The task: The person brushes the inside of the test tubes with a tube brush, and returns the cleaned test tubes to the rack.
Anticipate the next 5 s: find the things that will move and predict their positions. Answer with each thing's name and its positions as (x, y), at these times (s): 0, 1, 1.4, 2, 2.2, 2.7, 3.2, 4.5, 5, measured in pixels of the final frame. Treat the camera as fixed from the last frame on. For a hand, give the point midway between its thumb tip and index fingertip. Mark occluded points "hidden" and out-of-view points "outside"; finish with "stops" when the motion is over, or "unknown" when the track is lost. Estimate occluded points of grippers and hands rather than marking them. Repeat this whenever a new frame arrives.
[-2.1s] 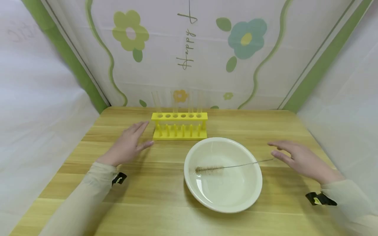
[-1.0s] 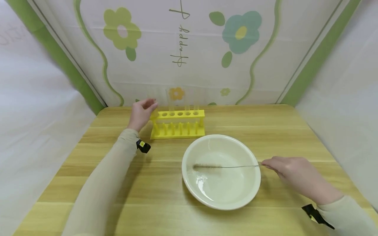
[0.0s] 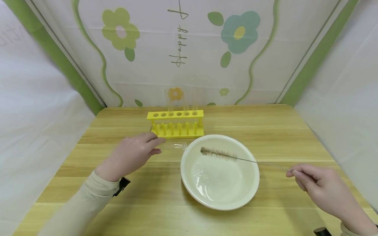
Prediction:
wire test tube brush: (248, 161) (235, 165) (227, 166) (224, 163) (222, 162) (209, 161) (203, 158) (198, 155) (197, 154)
clear glass test tube: (158, 144) (160, 156) (162, 155) (169, 149) (169, 148) (177, 148) (184, 150) stops
left hand: (162, 147) (165, 156) (166, 154) (174, 149) (176, 147) (183, 148) (188, 149) stops
right hand: (294, 176) (285, 172) (281, 166) (273, 164) (272, 164) (259, 164) (247, 163) (233, 163) (234, 166)

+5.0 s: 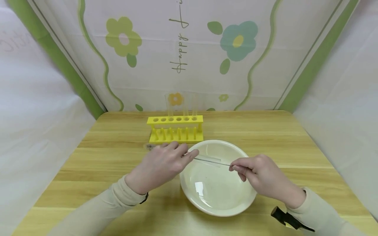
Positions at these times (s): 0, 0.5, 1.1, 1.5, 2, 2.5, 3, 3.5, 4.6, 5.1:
wire test tube brush: (196, 159) (198, 154) (202, 154) (208, 155) (216, 158) (222, 161) (223, 161) (223, 165) (203, 156) (197, 154)
clear glass test tube: (184, 154) (184, 148) (178, 145) (176, 145) (174, 145) (174, 145) (173, 147) (175, 151) (186, 151) (185, 151)
left hand: (188, 152) (190, 149) (188, 147) (186, 146) (183, 145) (180, 145) (181, 149) (182, 149) (193, 149) (192, 149)
right hand: (233, 170) (239, 170) (244, 173) (249, 174) (258, 177) (263, 180) (266, 178) (272, 175) (251, 167) (241, 163)

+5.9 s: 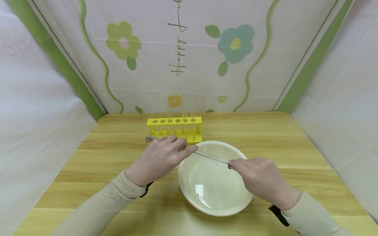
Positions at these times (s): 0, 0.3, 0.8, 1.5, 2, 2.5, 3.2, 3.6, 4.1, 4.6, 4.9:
wire test tube brush: (195, 153) (196, 151) (200, 152) (205, 155) (208, 155) (210, 156) (213, 157) (216, 159) (218, 161) (217, 160) (214, 156)
clear glass test tube: (182, 149) (179, 146) (175, 145) (173, 145) (171, 144) (169, 144) (167, 143) (167, 144) (167, 144) stops
left hand: (190, 149) (187, 146) (185, 147) (180, 145) (178, 144) (176, 144) (176, 144) (176, 145) (175, 145) (174, 145) (172, 145)
right hand: (236, 166) (242, 166) (247, 170) (250, 171) (249, 174) (252, 177) (256, 179) (257, 179) (258, 181) (258, 179) (256, 170)

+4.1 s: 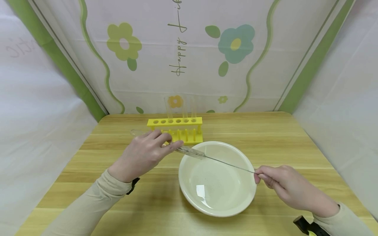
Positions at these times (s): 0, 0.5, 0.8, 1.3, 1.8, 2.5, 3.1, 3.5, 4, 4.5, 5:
wire test tube brush: (218, 161) (217, 160) (214, 156) (212, 157) (214, 159) (202, 161) (193, 156) (190, 156) (191, 157) (192, 158) (194, 159)
clear glass test tube: (167, 144) (167, 144) (165, 144) (164, 146) (167, 148) (176, 151) (175, 149) (180, 151) stops
left hand: (175, 145) (174, 145) (172, 145) (171, 148) (175, 148) (184, 150) (184, 151) (189, 152) (189, 155) stops
right hand: (259, 181) (258, 179) (257, 170) (260, 164) (257, 169) (245, 171) (229, 172) (223, 172) (229, 163) (233, 164) (235, 165)

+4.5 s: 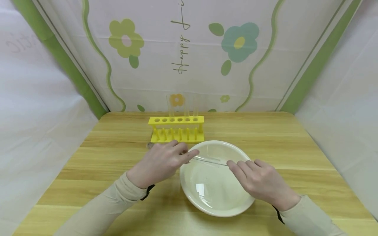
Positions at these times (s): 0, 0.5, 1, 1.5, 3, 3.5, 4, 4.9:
wire test tube brush: (194, 157) (196, 158) (204, 156) (211, 160) (228, 167) (234, 167) (255, 172) (252, 172)
clear glass test tube: (184, 153) (184, 152) (177, 147) (173, 147) (173, 151) (169, 146) (161, 138) (144, 109)
left hand: (192, 157) (193, 156) (187, 150) (185, 151) (181, 154) (176, 152) (168, 143) (154, 110)
right hand: (236, 164) (238, 166) (247, 166) (254, 171) (270, 178) (277, 178) (303, 176) (300, 178)

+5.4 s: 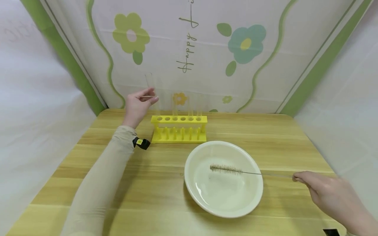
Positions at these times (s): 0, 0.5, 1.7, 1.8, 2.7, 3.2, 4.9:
wire test tube brush: (255, 174) (249, 173) (239, 172) (239, 172) (247, 164) (255, 158) hidden
clear glass test tube: (153, 95) (157, 109) (158, 113) stops
clear glass test tube: (175, 113) (175, 113) (175, 113) (175, 113) (174, 101) (177, 115) (175, 153)
left hand: (156, 92) (159, 105) (172, 106) (174, 105) (176, 97) (184, 116) (182, 154)
right hand: (302, 180) (291, 178) (272, 176) (272, 176) (284, 172) (300, 173) unknown

